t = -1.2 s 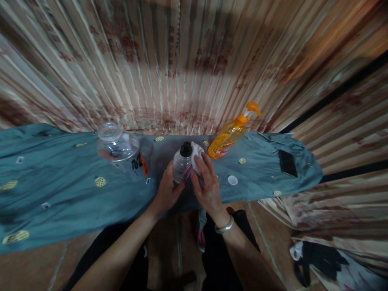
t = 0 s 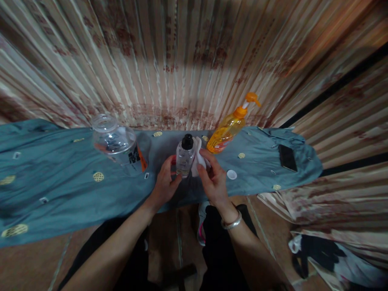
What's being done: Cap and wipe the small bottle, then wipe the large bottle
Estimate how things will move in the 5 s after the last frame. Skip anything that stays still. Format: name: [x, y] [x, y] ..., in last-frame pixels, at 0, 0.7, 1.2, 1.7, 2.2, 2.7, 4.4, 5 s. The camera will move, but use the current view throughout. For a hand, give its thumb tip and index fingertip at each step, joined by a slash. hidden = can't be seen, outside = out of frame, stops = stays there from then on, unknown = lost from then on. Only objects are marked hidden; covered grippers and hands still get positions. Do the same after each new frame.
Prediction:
small clear bottle with pink label and black pump: [185, 158] [186, 158] [185, 157] [184, 159] [183, 161] [179, 156] [181, 157] [165, 154]
white wiping tissue: [198, 156] [198, 162] [199, 152] [198, 152] [200, 152] [194, 156] [193, 166] [183, 176]
left hand: [183, 173]/[177, 158] [187, 173]/[179, 150] [190, 169]/[181, 153] unknown
right hand: [198, 166]/[196, 152] [201, 167]/[197, 157] [200, 172]/[193, 157] [198, 174]/[191, 158] [199, 172]/[195, 154] [192, 176]/[186, 161] [195, 171]/[188, 159] [184, 175]/[179, 173]

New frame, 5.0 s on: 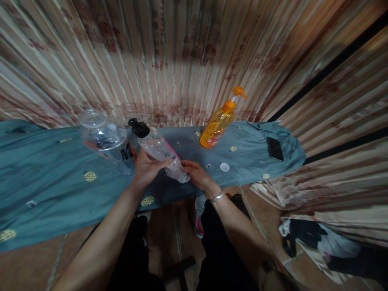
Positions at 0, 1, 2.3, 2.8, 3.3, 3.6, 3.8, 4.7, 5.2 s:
small clear bottle with pink label and black pump: [158, 148] hidden [216, 142] [198, 148] stops
large clear bottle with orange label: [109, 143] [109, 143] [109, 143] [109, 143] [109, 143] [109, 143] [109, 150] [119, 151] [121, 153]
white screw cap: [224, 167] [224, 167] [223, 168] [220, 170] [215, 172] [132, 161] outside [40, 132] [57, 136]
right hand: [178, 169]/[173, 168] [205, 160]/[203, 149] [215, 156]/[218, 150] [217, 167]/[220, 158] [210, 168]/[214, 168] [129, 158]/[140, 147] [18, 114]/[74, 104] [79, 137]/[47, 132] [75, 151]/[75, 135]

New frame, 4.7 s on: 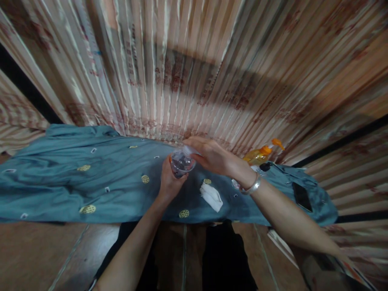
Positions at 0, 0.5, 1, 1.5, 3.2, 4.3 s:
white wiping tissue: [212, 196] [212, 196] [212, 196] [212, 196] [212, 196] [213, 162]
large clear bottle with orange label: [181, 163] [183, 165] [185, 165] [185, 166] [185, 168] [188, 171]
white screw cap: [188, 150] [193, 153] [194, 157] [192, 158] [193, 157] [192, 146]
left hand: [185, 173]/[173, 155] [187, 176]/[175, 156] [188, 177]/[176, 157] [188, 177]/[177, 157] [191, 179]/[178, 158] [199, 177]/[185, 165]
right hand: [191, 154]/[178, 148] [190, 162]/[188, 152] [192, 161]/[194, 157] [195, 161]/[188, 162] [192, 157]/[198, 152] [212, 169]/[218, 151]

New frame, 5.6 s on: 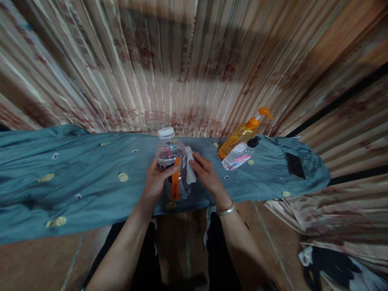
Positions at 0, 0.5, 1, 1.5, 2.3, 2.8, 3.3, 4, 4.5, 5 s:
white wiping tissue: [190, 165] [194, 171] [195, 158] [190, 174] [192, 180] [179, 191] [187, 187] [196, 182] [203, 179] [206, 180]
large clear bottle with orange label: [173, 167] [179, 171] [188, 176] [174, 171] [165, 163] [147, 155] [149, 159] [144, 156] [158, 160] [155, 163]
white screw cap: [166, 133] [165, 139] [173, 140] [162, 133] [143, 129] [117, 121] [117, 130] [120, 124] [152, 130] [150, 139]
left hand: [179, 165]/[169, 154] [181, 167]/[171, 155] [183, 166]/[178, 163] [169, 157]/[164, 155] [162, 157]/[157, 154] [153, 153]/[130, 150] [143, 150]/[142, 151] [157, 156]/[127, 147] [170, 164]/[143, 144] [170, 175]/[137, 151]
right hand: [188, 160]/[184, 155] [188, 160]/[181, 161] [193, 154]/[189, 147] [186, 163]/[181, 168] [185, 168]/[181, 172] [175, 175]/[168, 179] unknown

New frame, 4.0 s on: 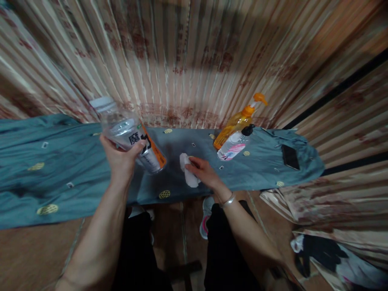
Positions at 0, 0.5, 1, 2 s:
white wiping tissue: [189, 170] [196, 168] stops
large clear bottle with orange label: [132, 140] [147, 146] [145, 149] [149, 150]
white screw cap: [102, 103] [140, 114] [138, 122] [137, 118]
left hand: [146, 141]/[115, 132] [161, 150]/[132, 130] [161, 162]/[126, 137] [231, 211]/[233, 189]
right hand: [183, 166]/[182, 164] [198, 162]/[196, 156] [199, 156]/[199, 163] [195, 249]/[191, 214]

